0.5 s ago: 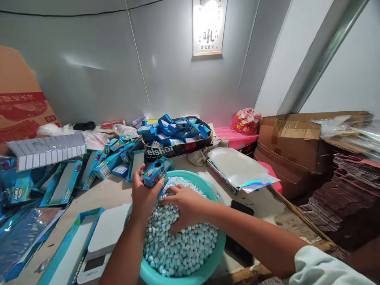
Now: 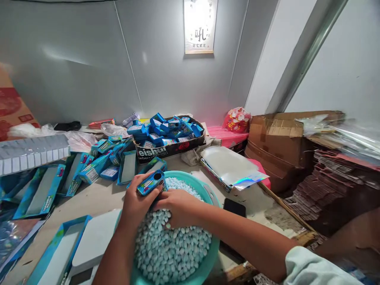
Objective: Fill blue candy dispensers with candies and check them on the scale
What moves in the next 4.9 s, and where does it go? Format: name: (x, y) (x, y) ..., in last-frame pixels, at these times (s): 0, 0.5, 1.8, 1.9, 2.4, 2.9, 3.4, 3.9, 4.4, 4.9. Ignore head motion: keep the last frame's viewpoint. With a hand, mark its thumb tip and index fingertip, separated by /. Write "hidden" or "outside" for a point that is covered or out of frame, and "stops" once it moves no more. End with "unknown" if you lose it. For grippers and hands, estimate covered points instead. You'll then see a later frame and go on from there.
handful of blue and white candies: (163, 217) (169, 208) (176, 189) (176, 187) (163, 172) (151, 176) (148, 171) (147, 173) (149, 170) (148, 170)
left hand: (160, 184)/(154, 172) (158, 184)/(153, 171) (155, 193)/(164, 176) (155, 195)/(164, 177) (154, 196)/(163, 184) (153, 194)/(155, 190) (153, 194)/(157, 189) (154, 193)/(158, 187) (154, 193)/(160, 183) (155, 192)/(161, 181)
right hand: (164, 226)/(153, 212) (163, 215)/(159, 211) (160, 193)/(167, 195) (160, 188)/(166, 192) (156, 161)/(160, 167) (146, 160)/(148, 167) (142, 162)/(145, 166) (142, 163)/(144, 171) (142, 164)/(144, 169) (135, 173)/(136, 170)

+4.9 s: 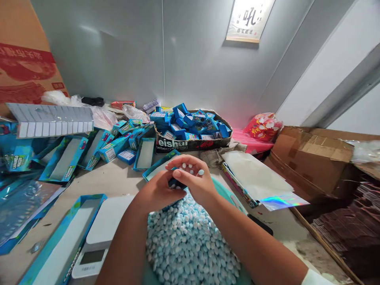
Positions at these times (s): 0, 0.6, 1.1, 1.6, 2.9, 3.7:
blue candy dispenser: (176, 185) (177, 187) (174, 186) (177, 188) (170, 194) (157, 228)
left hand: (183, 192)/(191, 181) (183, 193)/(190, 182) (188, 190)/(194, 175) (183, 196)/(191, 178) (173, 206)/(176, 181) (171, 224)/(162, 194)
right hand: (174, 169)/(172, 165) (201, 151)/(174, 159) (177, 169)/(159, 170) (170, 187)/(166, 173) (174, 189)/(170, 190) (169, 225)/(162, 237)

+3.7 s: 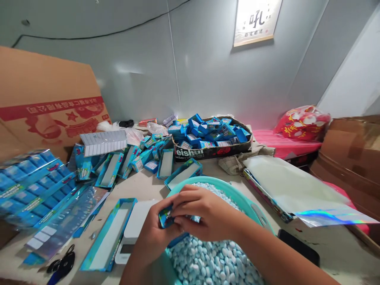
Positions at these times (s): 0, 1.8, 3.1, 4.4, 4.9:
blue candy dispenser: (172, 222) (195, 220) (202, 194) (201, 198) (201, 197)
handful of blue and white candies: hidden hidden (218, 214) (207, 184) (206, 186)
left hand: (184, 222)/(178, 197) (204, 200)/(196, 185) (215, 193)/(209, 183) (208, 202)/(205, 205) (210, 202)/(205, 204)
right hand: (178, 218)/(174, 227) (200, 199)/(205, 208) (210, 220)/(204, 217) (203, 165)/(206, 174) (202, 172)/(206, 180)

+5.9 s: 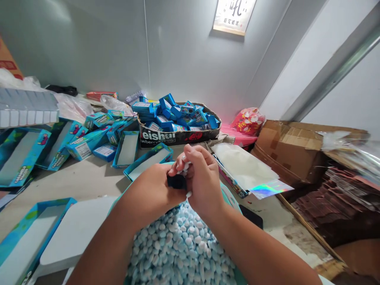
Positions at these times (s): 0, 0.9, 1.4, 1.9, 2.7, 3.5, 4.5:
blue candy dispenser: (176, 182) (179, 187) (177, 198) (172, 199) (170, 198) (172, 199) (180, 191)
left hand: (185, 191)/(179, 191) (188, 197)/(188, 191) (188, 179)/(192, 181) (176, 183)/(182, 185) (178, 190)/(185, 179) (184, 179)/(179, 179) (192, 199)/(198, 174)
right hand: (185, 145)/(185, 164) (189, 140)/(189, 159) (192, 143)/(187, 156) (193, 150)/(188, 163) (189, 149)/(177, 166) (183, 170)/(168, 154) (182, 226)/(184, 204)

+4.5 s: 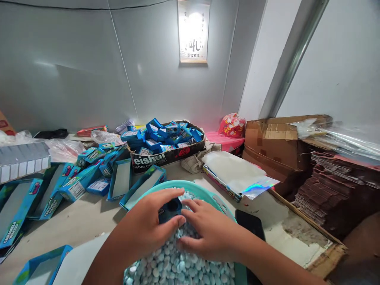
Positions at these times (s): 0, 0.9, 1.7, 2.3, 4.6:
blue candy dispenser: (170, 211) (164, 215) (163, 209) (162, 213) (159, 219)
handful of blue and white candies: hidden (179, 187) (167, 186) (162, 191) hidden
left hand: (180, 216)/(184, 191) (172, 217)/(181, 205) (170, 213)/(168, 213) (166, 217)/(167, 210) (150, 215)/(141, 220)
right hand: (178, 246)/(179, 224) (177, 172)/(175, 179) (167, 174)/(165, 180) (158, 180)/(156, 185) (169, 174)/(162, 190)

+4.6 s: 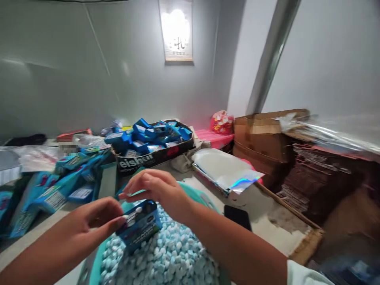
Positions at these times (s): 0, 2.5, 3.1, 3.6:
blue candy dispenser: (140, 226) outside stops
left hand: (126, 223)/(118, 229) outside outside outside
right hand: (137, 178)/(132, 196) (133, 276)/(133, 272) outside/(134, 283) unknown

